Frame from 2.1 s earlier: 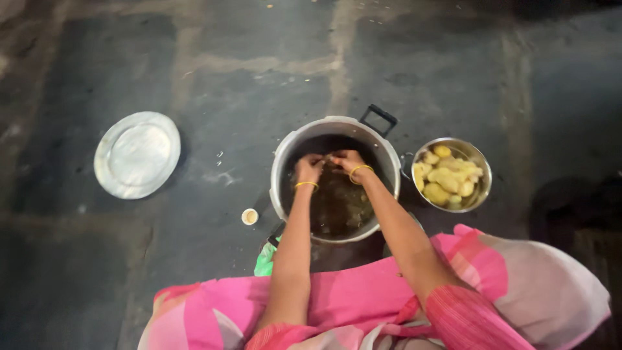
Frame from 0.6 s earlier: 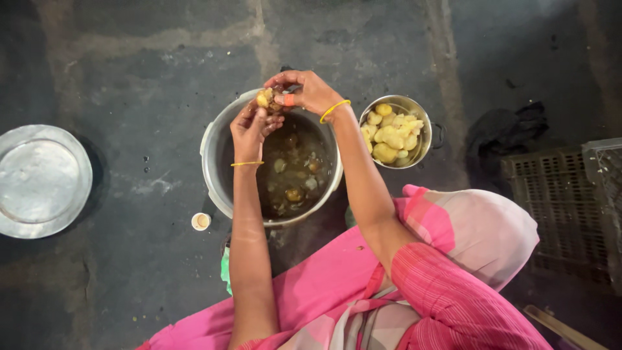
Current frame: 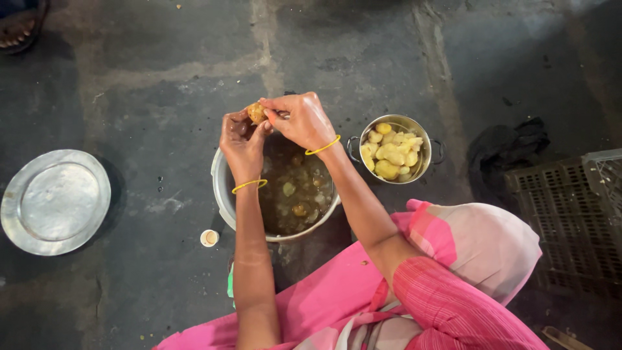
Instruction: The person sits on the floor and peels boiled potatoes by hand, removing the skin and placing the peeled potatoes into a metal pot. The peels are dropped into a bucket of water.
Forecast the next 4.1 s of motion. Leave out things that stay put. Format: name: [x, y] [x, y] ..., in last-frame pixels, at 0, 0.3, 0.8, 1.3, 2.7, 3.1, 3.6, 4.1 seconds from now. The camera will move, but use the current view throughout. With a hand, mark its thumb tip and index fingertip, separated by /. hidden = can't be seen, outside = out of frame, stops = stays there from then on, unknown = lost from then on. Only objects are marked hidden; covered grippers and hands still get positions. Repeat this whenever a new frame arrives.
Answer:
small boiled potato: [257, 113] [260, 113] [254, 108] [268, 100] [273, 113] [275, 113] [265, 103] [265, 105]
left hand: [265, 120]/[251, 114] [268, 121]/[256, 112] [253, 117]/[238, 102] [260, 111]/[251, 101] [254, 112]/[252, 109] [258, 123]/[257, 113] [253, 112]/[243, 94] [254, 109]/[246, 93]
right hand: [269, 110]/[265, 100] [273, 107]/[271, 99] [278, 97]/[280, 89] [271, 117]/[272, 85] [281, 127]/[267, 101] [284, 129]/[275, 99] [272, 123]/[278, 92] [277, 116]/[265, 87]

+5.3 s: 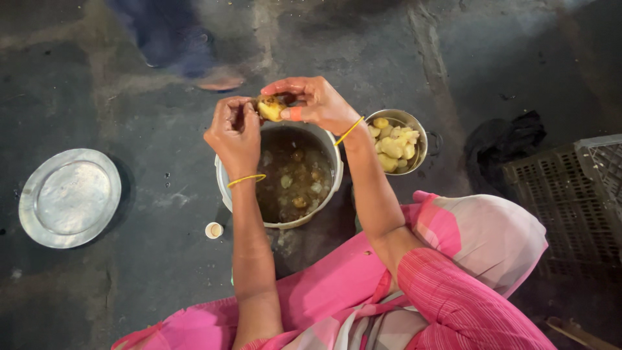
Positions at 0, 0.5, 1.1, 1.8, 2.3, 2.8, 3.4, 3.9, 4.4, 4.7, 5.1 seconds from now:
small boiled potato: [271, 108] [274, 94] [267, 98] [274, 99] [276, 96] [274, 103] [281, 91] [276, 101] [277, 108] [277, 100] [279, 81]
left hand: [247, 103]/[246, 102] [261, 103]/[255, 90] [254, 103]/[250, 97] [258, 101]/[253, 99] [253, 100]/[249, 87] [260, 103]/[255, 90] [253, 105]/[256, 98] [264, 104]/[258, 89] [260, 107]/[257, 95] [255, 105]/[257, 98] [261, 105]/[259, 92]
right hand: [285, 117]/[267, 92] [289, 112]/[270, 76] [279, 115]/[263, 79] [290, 114]/[265, 78] [282, 116]/[269, 74] [279, 123]/[267, 84] [296, 106]/[275, 70] [286, 119]/[269, 85] [287, 125]/[267, 92] [290, 113]/[271, 80] [288, 92]/[276, 61]

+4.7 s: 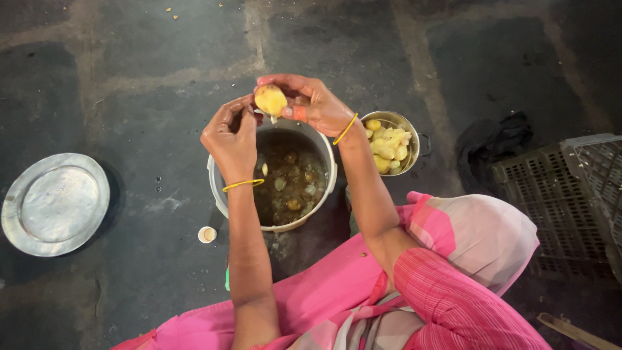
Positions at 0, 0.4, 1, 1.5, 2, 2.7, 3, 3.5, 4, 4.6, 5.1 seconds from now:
small boiled potato: [270, 100] [272, 81] [260, 95] [267, 90] [262, 99] [270, 88] [274, 88] [269, 95] [264, 99] [276, 101] [268, 99]
left hand: [247, 106]/[250, 98] [254, 106]/[252, 93] [250, 107]/[245, 94] [249, 101]/[250, 91] [251, 108]/[248, 105] [246, 106]/[246, 104] [252, 115]/[258, 108] [258, 109]/[249, 92] [255, 109]/[245, 95] [242, 114]/[257, 105] [271, 113]/[253, 91]
right hand: [283, 114]/[264, 80] [280, 92]/[269, 61] [264, 116]/[256, 79] [273, 103]/[264, 68] [263, 118]/[255, 84] [280, 100]/[269, 69] [289, 97]/[275, 63] [276, 111]/[265, 77] [275, 116]/[260, 84] [296, 105]/[272, 76] [281, 113]/[265, 84]

